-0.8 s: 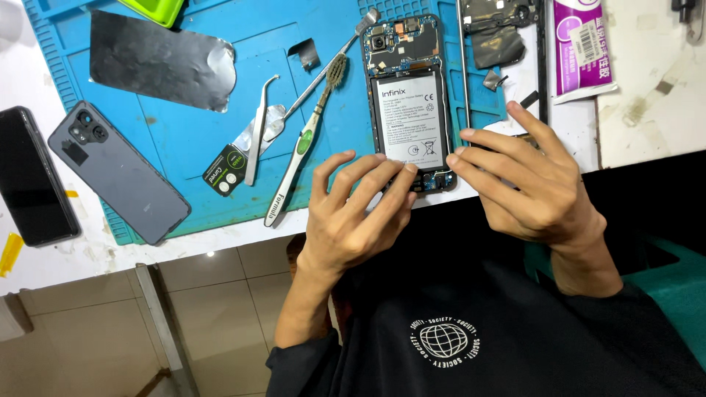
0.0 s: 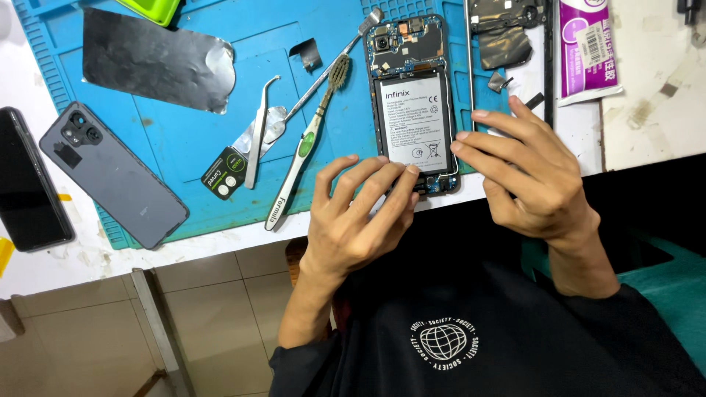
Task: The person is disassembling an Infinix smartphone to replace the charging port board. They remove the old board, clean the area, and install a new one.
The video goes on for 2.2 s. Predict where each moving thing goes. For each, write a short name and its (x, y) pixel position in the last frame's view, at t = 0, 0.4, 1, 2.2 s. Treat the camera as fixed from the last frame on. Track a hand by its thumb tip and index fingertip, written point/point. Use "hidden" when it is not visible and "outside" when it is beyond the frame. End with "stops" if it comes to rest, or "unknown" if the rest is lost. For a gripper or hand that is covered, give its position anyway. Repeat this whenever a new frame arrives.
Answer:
right hand: (492, 153)/(455, 146) (486, 152)/(455, 150) (484, 172)/(456, 163) (497, 153)/(457, 141)

